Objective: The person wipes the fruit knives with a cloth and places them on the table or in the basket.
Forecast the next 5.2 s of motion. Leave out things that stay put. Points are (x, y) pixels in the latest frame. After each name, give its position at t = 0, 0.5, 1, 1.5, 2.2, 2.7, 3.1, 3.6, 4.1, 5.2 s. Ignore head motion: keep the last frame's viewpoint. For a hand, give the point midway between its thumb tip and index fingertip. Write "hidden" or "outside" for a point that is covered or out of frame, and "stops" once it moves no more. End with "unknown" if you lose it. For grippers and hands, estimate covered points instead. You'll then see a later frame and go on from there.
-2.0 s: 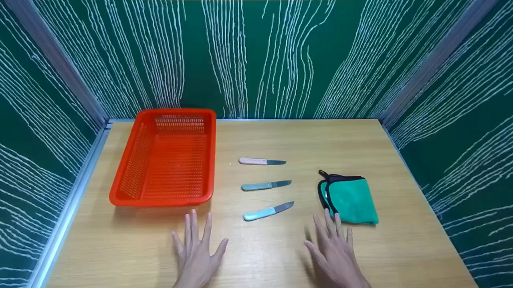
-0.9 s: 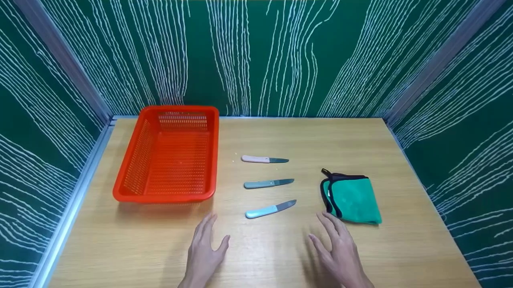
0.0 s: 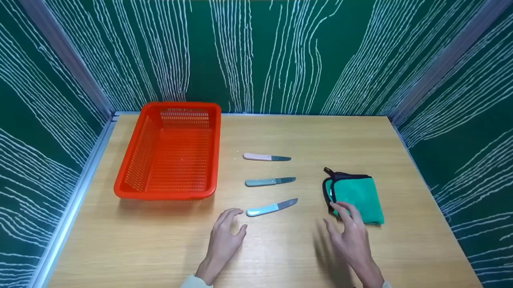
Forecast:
left hand: (255, 217) (260, 214) (265, 211) (270, 208) (271, 212) (270, 213) (269, 212) (267, 207) (266, 206) (272, 205)
right hand: (338, 211) (342, 205) (343, 205) (345, 205) (352, 202) (354, 201) (354, 201) (358, 200) (361, 199) (368, 192)

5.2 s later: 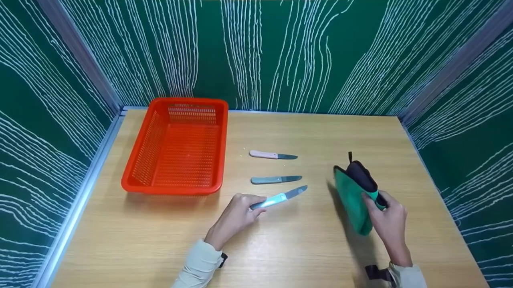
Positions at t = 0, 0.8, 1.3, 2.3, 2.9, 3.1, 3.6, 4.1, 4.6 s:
light blue-handled fruit knife: (278, 198) (288, 203) (294, 206) (284, 205) (296, 204) (295, 204) (295, 202) (294, 201) (285, 201)
green cloth with black trim: (357, 194) (356, 191) (341, 194) (318, 189) (324, 196) (339, 193) (352, 200) (355, 194) (325, 189)
left hand: (278, 204) (284, 209) (291, 214) (287, 211) (286, 214) (285, 214) (284, 213) (286, 212) (286, 209)
right hand: (376, 193) (381, 190) (366, 195) (320, 204) (345, 200) (360, 196) (382, 188) (385, 184) (326, 202)

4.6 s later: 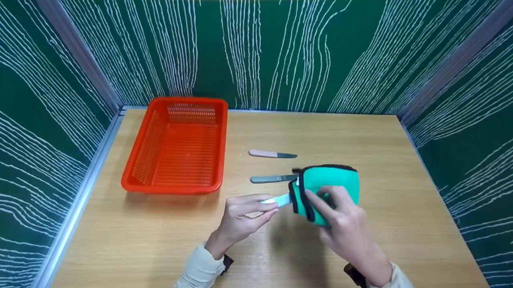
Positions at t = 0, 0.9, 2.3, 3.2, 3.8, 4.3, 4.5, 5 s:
green cloth with black trim: (325, 187) (326, 193) (343, 195) (317, 190) (327, 195) (344, 205) (345, 203) (343, 198)
right hand: (326, 200) (339, 197) (363, 185) (321, 206) (336, 196) (360, 190) (366, 186) (363, 183)

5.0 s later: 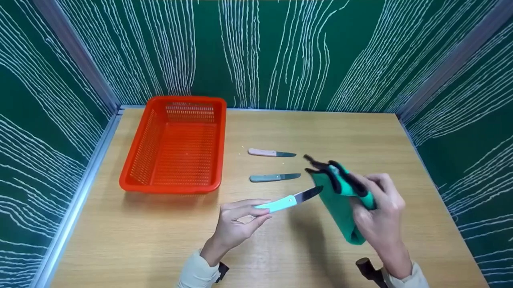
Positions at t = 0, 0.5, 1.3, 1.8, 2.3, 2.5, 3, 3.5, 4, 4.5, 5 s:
light blue-handled fruit knife: (289, 201) (285, 203) (286, 204) (283, 204) (283, 201) (283, 200) (283, 208) (280, 202) (274, 193) (276, 194) (272, 197)
green cloth with black trim: (343, 197) (316, 191) (311, 197) (322, 197) (336, 208) (336, 209) (340, 215) (343, 214) (343, 211) (340, 201) (300, 197)
left hand: (280, 212) (281, 210) (279, 213) (275, 213) (274, 210) (274, 208) (271, 202) (269, 195) stops
right hand: (363, 182) (325, 199) (322, 207) (334, 202) (350, 203) (351, 204) (354, 205) (359, 201) (360, 197) (360, 185) (312, 193)

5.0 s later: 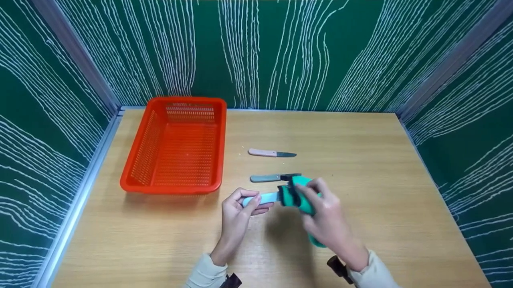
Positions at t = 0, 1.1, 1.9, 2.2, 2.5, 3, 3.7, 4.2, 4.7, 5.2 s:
green cloth with black trim: (301, 197) (319, 199) (348, 193) (335, 186) (301, 197) (302, 194) (317, 198) (342, 200) (336, 189) (315, 191)
right hand: (313, 193) (331, 197) (374, 183) (360, 177) (313, 195) (302, 204) (330, 195) (363, 185) (358, 174) (326, 178)

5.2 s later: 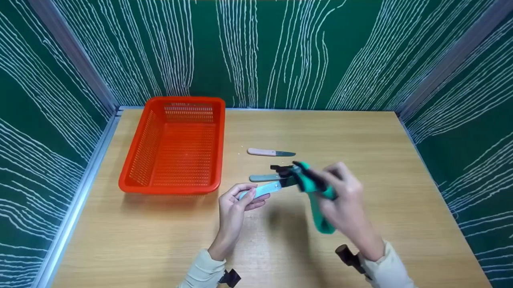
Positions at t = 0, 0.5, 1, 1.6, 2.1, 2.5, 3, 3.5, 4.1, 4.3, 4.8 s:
light blue-handled fruit knife: (273, 187) (268, 191) (271, 191) (267, 187) (271, 187) (270, 187) (271, 189) (268, 186) (265, 182) (261, 178) (228, 165)
green cloth with black trim: (315, 190) (302, 185) (305, 191) (329, 203) (327, 184) (303, 181) (302, 182) (306, 192) (319, 214) (320, 215) (322, 218)
left hand: (267, 186) (267, 187) (265, 189) (260, 186) (264, 186) (268, 183) (269, 184) (261, 184) (256, 185) (254, 185) (231, 175)
right hand: (325, 176) (299, 195) (315, 190) (345, 185) (351, 175) (308, 183) (302, 192) (318, 192) (331, 201) stops

